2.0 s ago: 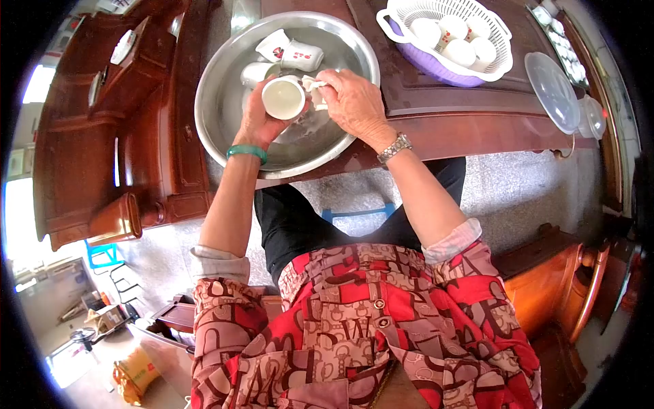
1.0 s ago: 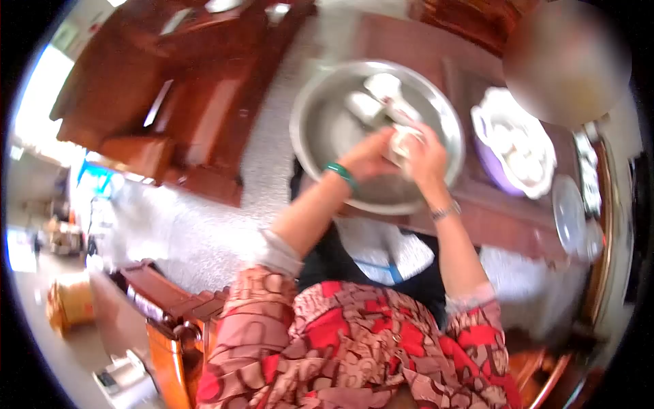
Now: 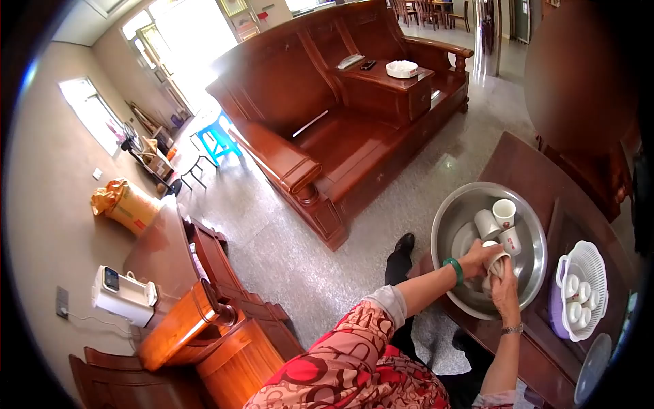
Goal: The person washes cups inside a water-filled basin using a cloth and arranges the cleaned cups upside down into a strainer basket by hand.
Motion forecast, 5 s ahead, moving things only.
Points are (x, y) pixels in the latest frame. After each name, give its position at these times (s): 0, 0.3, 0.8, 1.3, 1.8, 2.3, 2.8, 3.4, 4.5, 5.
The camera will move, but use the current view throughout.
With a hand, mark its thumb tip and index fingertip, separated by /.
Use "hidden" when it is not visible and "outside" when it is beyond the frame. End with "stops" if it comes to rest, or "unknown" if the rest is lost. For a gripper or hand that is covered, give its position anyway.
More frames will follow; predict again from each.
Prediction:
white ceramic cup with red print: (495, 256) (499, 268) (505, 257) (509, 257) (506, 263) (505, 260) (504, 264) (506, 263) (493, 241) (496, 245)
white washing cloth: (498, 266) (504, 271) (496, 278) (505, 277) (500, 281) (499, 280) (495, 282) (498, 282) (514, 260) (511, 263)
left hand: (502, 243)/(492, 243) (503, 249)/(494, 252) (512, 252)/(507, 250) (508, 248)/(507, 249) (508, 245)/(515, 255) (507, 245)/(511, 254) (507, 249)/(511, 258) (511, 251)/(516, 255) (490, 215)/(507, 236) (492, 218)/(506, 234)
right hand: (494, 273)/(504, 252) (503, 271)/(513, 261) (502, 269)/(497, 272) (511, 268)/(505, 268) (502, 273)/(497, 273) (504, 269)/(499, 271) (500, 269)/(495, 273) (502, 271)/(496, 276) (516, 270)/(516, 266) (511, 271)/(512, 266)

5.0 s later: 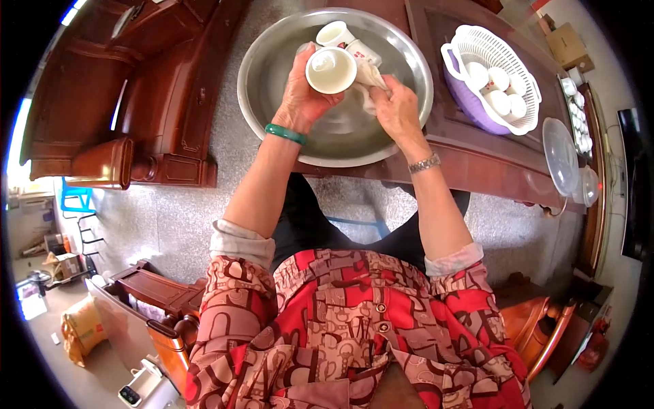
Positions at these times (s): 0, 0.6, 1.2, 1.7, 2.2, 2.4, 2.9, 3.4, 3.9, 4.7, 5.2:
white ceramic cup with red print: (331, 71) (334, 76) (349, 101) (352, 103) (353, 105) (351, 109) (351, 107) (351, 106) (359, 100) (357, 78) (320, 71)
white washing cloth: (369, 80) (374, 73) (360, 81) (362, 84) (361, 86) (357, 96) (361, 95) (363, 94) (372, 82) (381, 78) (373, 81)
left hand: (304, 46)/(336, 52) (346, 66)/(323, 56) (360, 116)/(345, 73) (359, 122)/(353, 86) (362, 122)/(363, 92) (359, 121)/(362, 91) (360, 124)/(360, 92) (357, 123)/(353, 90) (360, 124)/(361, 92) (374, 100)/(359, 58) (337, 85)/(311, 59)
right hand: (375, 88)/(375, 83) (381, 83)/(383, 76) (370, 91)/(375, 88) (363, 87)/(374, 93) (365, 92)/(374, 93) (361, 97)/(363, 99) (364, 97)/(370, 100) (365, 96)/(371, 103) (379, 94)/(382, 96) (380, 85)/(385, 87) (382, 84)/(386, 87)

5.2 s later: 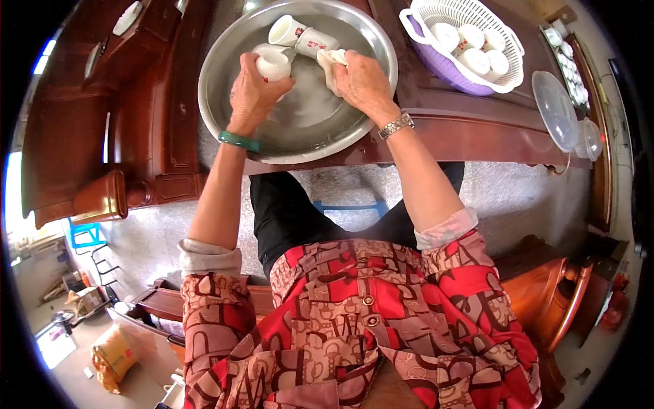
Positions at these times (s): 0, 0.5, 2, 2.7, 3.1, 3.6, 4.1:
white ceramic cup with red print: (273, 69) (290, 86) outside (468, 14) (444, 15) (436, 12) hidden
white washing cloth: (330, 65) (329, 63) (332, 59) hidden hidden (356, 58) hidden
left hand: (292, 78)/(263, 58) (286, 99)/(284, 74) outside (479, 22)/(466, 4) (459, 19)/(447, 5) (458, 16)/(438, 16) (467, 22)/(464, 9)
right hand: (339, 66)/(346, 68) (339, 65)/(343, 67) (337, 68)/(342, 68) (332, 79)/(337, 81) (336, 73)/(341, 73) (338, 70)/(344, 78) (333, 79)/(339, 74)

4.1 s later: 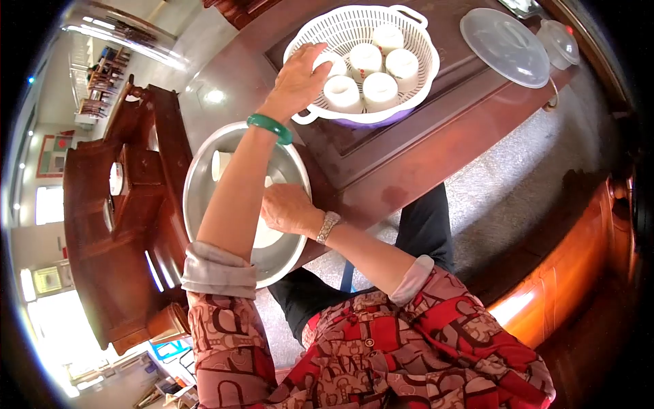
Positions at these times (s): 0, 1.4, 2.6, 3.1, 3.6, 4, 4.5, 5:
white washing cloth: hidden (253, 187) (256, 191) (254, 194) (253, 193) (247, 208) (262, 227) (261, 224)
white ceramic cup with red print: (229, 193) (229, 193) (250, 207) (251, 201) (238, 207) (252, 201) (250, 203) (246, 201)
left hand: (329, 64)/(323, 46) (207, 181)/(203, 177) (240, 200)/(236, 194) (258, 199)/(248, 189) (216, 208)/(229, 196) (226, 202)/(242, 192) (230, 205)/(244, 190) (219, 210)/(240, 187)
right hand: (263, 208)/(265, 200) (257, 190)/(264, 183) (258, 201)/(269, 194) (258, 200)/(266, 192) (252, 193)/(258, 185) (252, 217)/(253, 209) (246, 217)/(251, 220) (243, 213)/(242, 217)

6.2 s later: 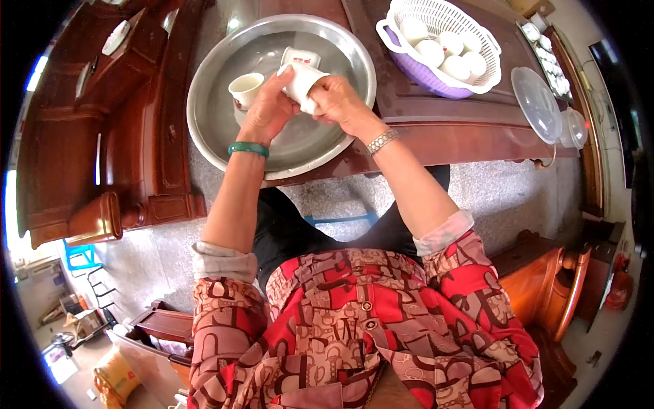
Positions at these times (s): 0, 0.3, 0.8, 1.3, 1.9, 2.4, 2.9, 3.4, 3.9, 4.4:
white washing cloth: (309, 105) (303, 115) (297, 124) (290, 134) (319, 71) (316, 78) (313, 79) (281, 88) hidden hidden
white ceramic cup with red print: (304, 84) (295, 91) (288, 91) (293, 93) (267, 84) (274, 88) (283, 88) (295, 91) (288, 95) (292, 98)
left hand: (285, 65)/(304, 66) (285, 67)/(297, 75) (275, 74)/(290, 73) (283, 71)/(298, 74) (242, 71)/(267, 69) (252, 72)/(283, 68) (252, 78)/(274, 79) (269, 77)/(290, 80) (267, 80)/(286, 84) (268, 83)/(287, 88)
right hand: (304, 89)/(301, 98) (297, 98)/(298, 102) (295, 103)/(292, 100) (300, 102)/(300, 106) (325, 74)/(323, 82) (318, 77)/(318, 79) (314, 79)/(310, 76) (285, 90)/(284, 92) (285, 114)/(287, 106) (291, 103)/(298, 105)

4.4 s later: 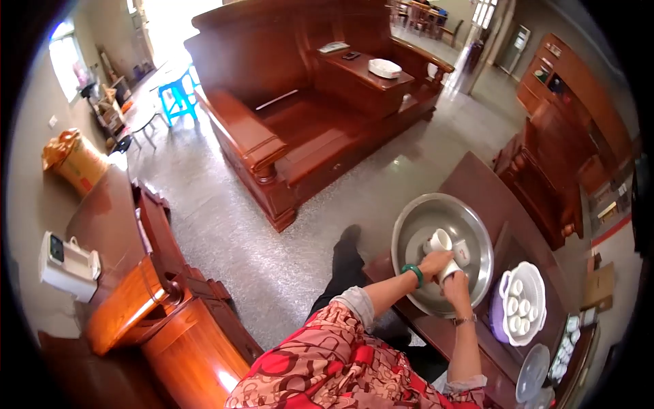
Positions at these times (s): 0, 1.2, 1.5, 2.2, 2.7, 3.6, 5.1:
white washing cloth: hidden hidden hidden hidden hidden (479, 265) (466, 275)
white ceramic cup with red print: (448, 270) (454, 274) (457, 270) (460, 269) (458, 268) (450, 244) (456, 257)
left hand: (450, 253)/(448, 261) (463, 260)/(455, 267) (463, 254)/(465, 259) (461, 253)/(463, 262) (462, 252)/(464, 259) (444, 229)/(458, 240) (458, 236)/(468, 250)
right hand: (448, 274)/(446, 276) (457, 278)/(455, 277) (454, 277)/(450, 276) (458, 273)/(457, 274) (458, 273)/(457, 274) (478, 273)/(476, 274) (463, 278)/(465, 272)

